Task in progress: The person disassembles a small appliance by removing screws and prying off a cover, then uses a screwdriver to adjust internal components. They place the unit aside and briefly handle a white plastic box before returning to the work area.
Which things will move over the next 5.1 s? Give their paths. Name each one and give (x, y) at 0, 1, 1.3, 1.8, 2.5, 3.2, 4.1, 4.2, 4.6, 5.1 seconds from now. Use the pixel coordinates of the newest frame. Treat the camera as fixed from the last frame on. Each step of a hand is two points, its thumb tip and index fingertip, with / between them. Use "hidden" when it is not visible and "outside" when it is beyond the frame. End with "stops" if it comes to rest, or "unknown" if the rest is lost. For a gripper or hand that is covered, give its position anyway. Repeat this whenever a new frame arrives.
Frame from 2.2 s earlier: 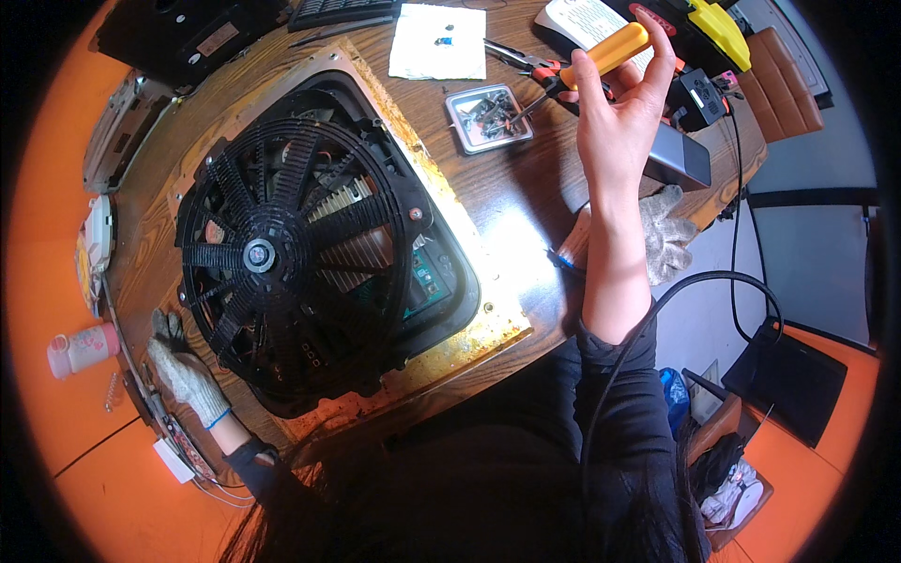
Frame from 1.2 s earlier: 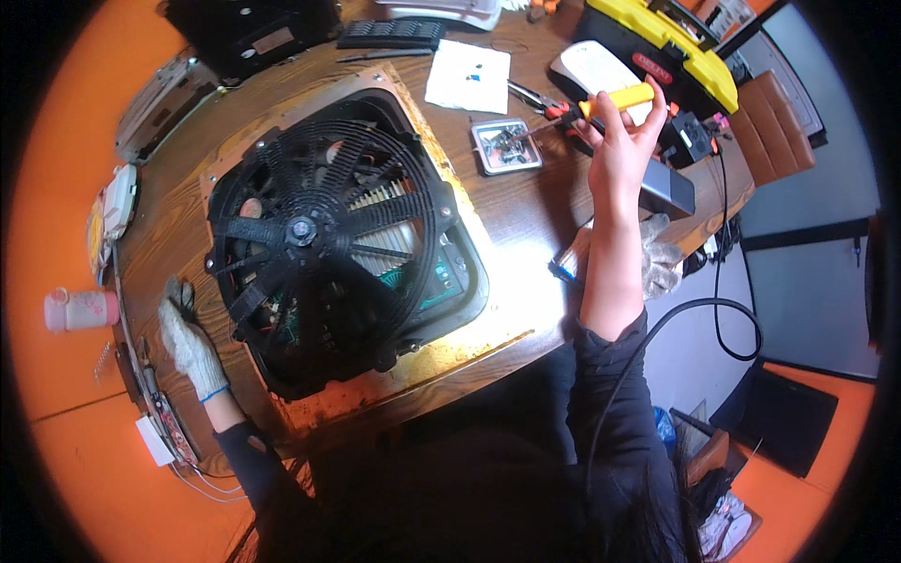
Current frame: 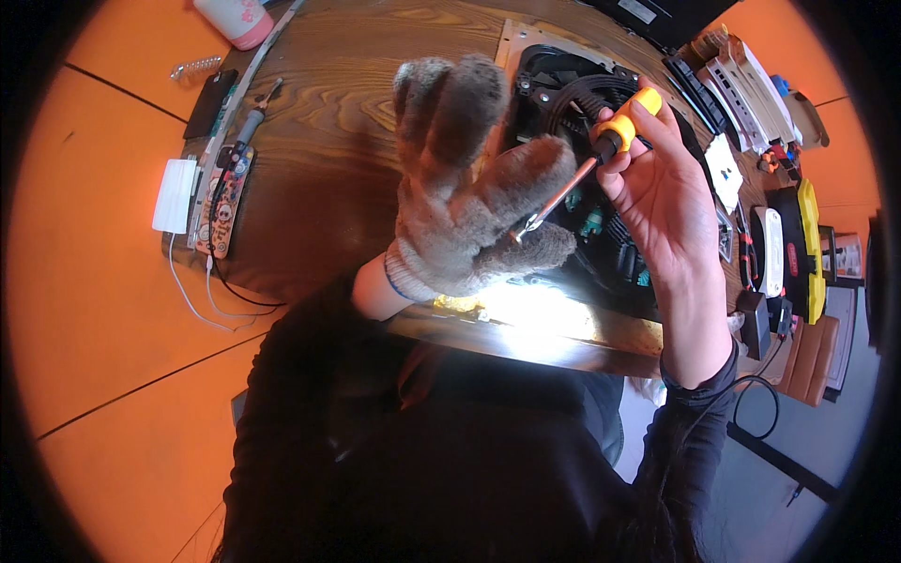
yellow-handled screwdriver: (607, 144) (695, 225) (687, 231) (764, 228) (746, 339) (719, 337) (723, 316) (728, 320) (727, 310) (721, 333)
small metal screw: (520, 235) (542, 193) (543, 193) (620, 157) (668, 289) (647, 303) stops
left hand: (545, 245)/(555, 150) (532, 195)/(535, 173) (534, 195)/(537, 179) (536, 153)/(543, 78) (536, 183)/(512, 103) (498, 163)/(496, 103) (520, 154)/(500, 95) (529, 158)/(504, 96) (518, 163)/(501, 105) (536, 179)/(514, 116)
right hand: (645, 111)/(633, 82) (747, 249)/(831, 235) (718, 257)/(811, 220) (789, 274)/(836, 251) (768, 359)/(821, 376) (734, 339)/(808, 345) (726, 312)/(819, 305) (715, 302)/(814, 300) (719, 309)/(817, 299) (697, 362)/(792, 333)

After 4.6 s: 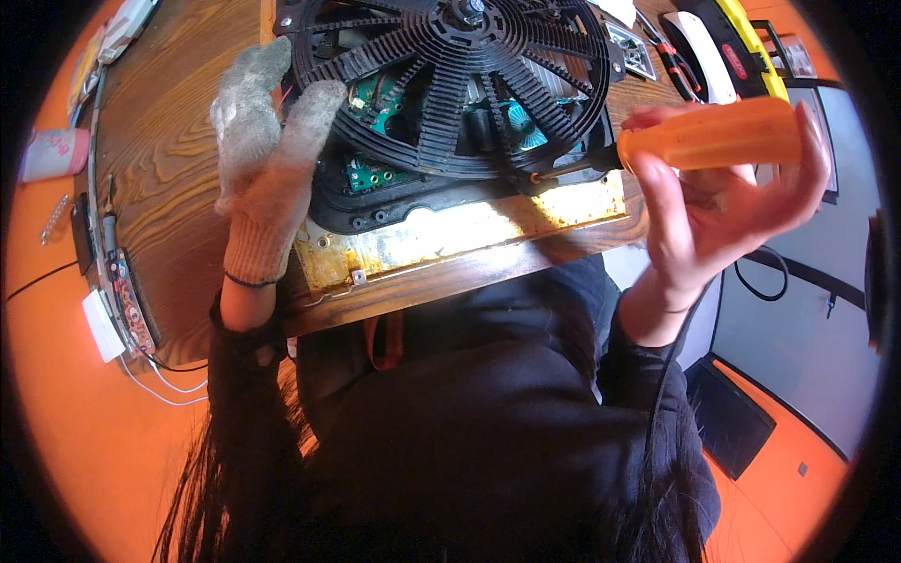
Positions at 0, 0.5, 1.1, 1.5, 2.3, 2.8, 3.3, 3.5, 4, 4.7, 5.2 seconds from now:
yellow-handled screwdriver: (659, 145) (728, 150) hidden (711, 124) (781, 249) (838, 292) (717, 222) (768, 220) (668, 140) (702, 129) (702, 129)
left hand: (318, 100)/(275, 57) (341, 105)/(289, 59) (344, 107)/(290, 59) (334, 103)/(290, 54) (313, 116)/(275, 61) (319, 93)/(289, 51) (320, 87)/(287, 49) (273, 84)/(265, 42) (154, 224)/(126, 170) (650, 227)/(649, 198) (677, 284)/(672, 276)
right hand: (646, 148)/(809, 93) (642, 240)/(788, 157) (630, 234)/(773, 168) (659, 159)/(748, 54) (572, 278)/(597, 228) (634, 213)/(787, 143) (643, 161)/(785, 128) (754, 206)/(822, 236) (628, 112)/(658, 110) (679, 233)/(685, 212) (700, 257)/(699, 238)

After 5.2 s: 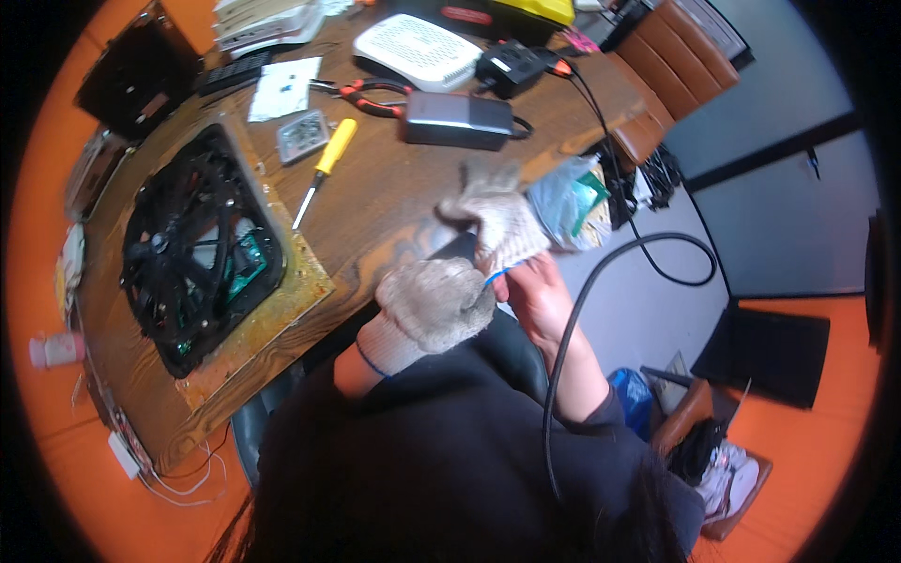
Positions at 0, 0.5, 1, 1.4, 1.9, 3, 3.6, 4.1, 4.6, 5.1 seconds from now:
opened induction cooker with black coil frame: (208, 253) (208, 253) (208, 253) (208, 253) (208, 253) (214, 323) (188, 293) (118, 174) outside outside
left hand: (486, 305)/(475, 300) (491, 288)/(525, 282) (263, 345)/(222, 322) (183, 391)/(161, 391) (193, 395)/(179, 381) (169, 439)/(184, 423) (166, 409)/(176, 390) (58, 364)/(75, 333) (92, 124)/(136, 117) outside
right hand: (499, 259)/(489, 238) (525, 237)/(520, 202) (418, 166)/(391, 129) (318, 233)/(302, 188) (357, 247)/(353, 202) (336, 346)/(334, 342) (285, 284)/(290, 293) (296, 83)/(304, 72) outside (710, 27)/(651, 22)

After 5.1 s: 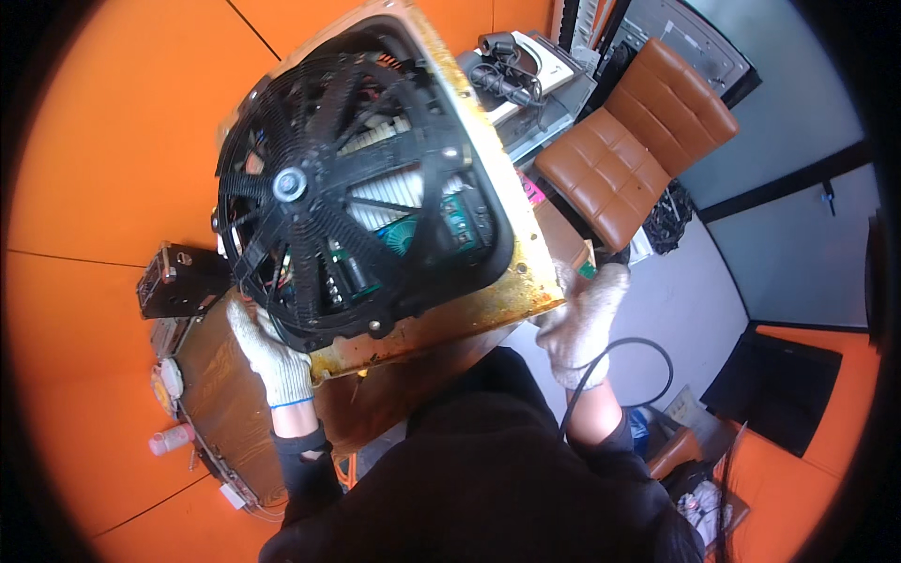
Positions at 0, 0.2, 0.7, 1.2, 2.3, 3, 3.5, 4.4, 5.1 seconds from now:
opened induction cooker with black coil frame: (373, 197) (409, 177) (541, 164) (600, 207) (574, 230) (538, 237) (519, 235) (501, 235) (510, 234)
left hand: (229, 304)/(248, 273) (247, 264)/(273, 236) (392, 194)/(389, 192) (503, 166)/(498, 178) (515, 231)/(511, 226) (467, 219)/(464, 216) (476, 219)/(476, 217) (439, 222)/(438, 223) (462, 235)/(461, 236)
right hand: (602, 276)/(541, 266) (637, 243)/(577, 239) (642, 258)/(636, 255) (665, 287)/(644, 292) (621, 306)/(608, 312) (570, 314)/(575, 292) (551, 300)/(547, 302) (543, 282)/(545, 272) (563, 255)/(553, 262)

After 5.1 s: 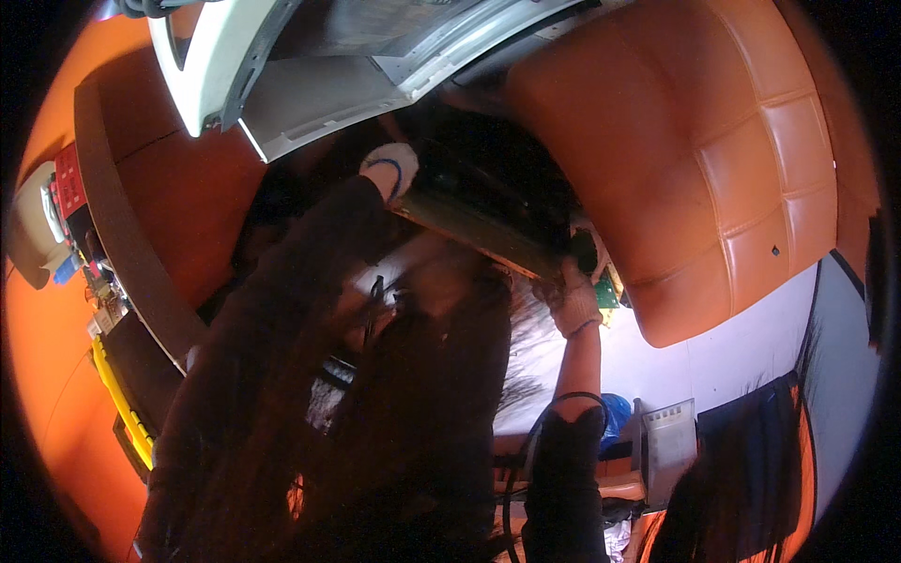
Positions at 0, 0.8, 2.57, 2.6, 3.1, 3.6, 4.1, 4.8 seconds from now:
opened induction cooker with black coil frame: (479, 190) (487, 188) (477, 175) (475, 175) (467, 189) (478, 162) (485, 171) (518, 151)
left hand: (390, 186)/(394, 180) (402, 183)/(403, 178) (347, 388)/(347, 364) (349, 387)/(349, 363) (361, 388)/(361, 366) (341, 403)/(342, 382) (368, 392)/(364, 370) (321, 410)/(299, 380)
right hand: (571, 255)/(552, 256) (510, 254)/(514, 228) (488, 219)/(502, 213) (488, 221)/(503, 215) (494, 246)/(503, 231) (495, 220)/(516, 216) (503, 216)/(521, 212) (529, 210)/(547, 209)

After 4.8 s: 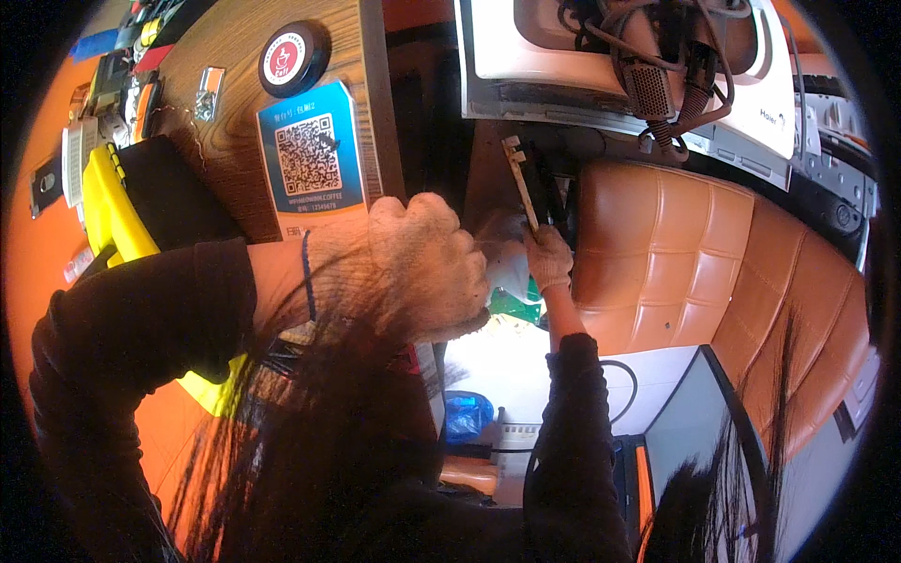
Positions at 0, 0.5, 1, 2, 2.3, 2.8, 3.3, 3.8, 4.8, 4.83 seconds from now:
opened induction cooker with black coil frame: (538, 190) (524, 164) (527, 165) hidden hidden hidden hidden hidden hidden hidden
red and white cloth bag with orange straps: hidden hidden hidden (264, 400) (264, 400) (236, 398) (234, 403) (224, 395) (190, 387) (190, 387)
left hand: (461, 314)/(451, 287) (447, 308)/(431, 286) (459, 307)/(439, 285) (438, 291)/(450, 257) (228, 482)/(212, 483) (243, 425)/(242, 412) (257, 425)/(263, 415) (269, 406)/(267, 394) (177, 284)/(148, 269) (178, 278)/(149, 260)
right hand: (524, 231)/(532, 236) (523, 194)/(533, 197) (502, 198)/(545, 188) outside outside (284, 457)/(273, 442) (204, 561)/(196, 556) unknown

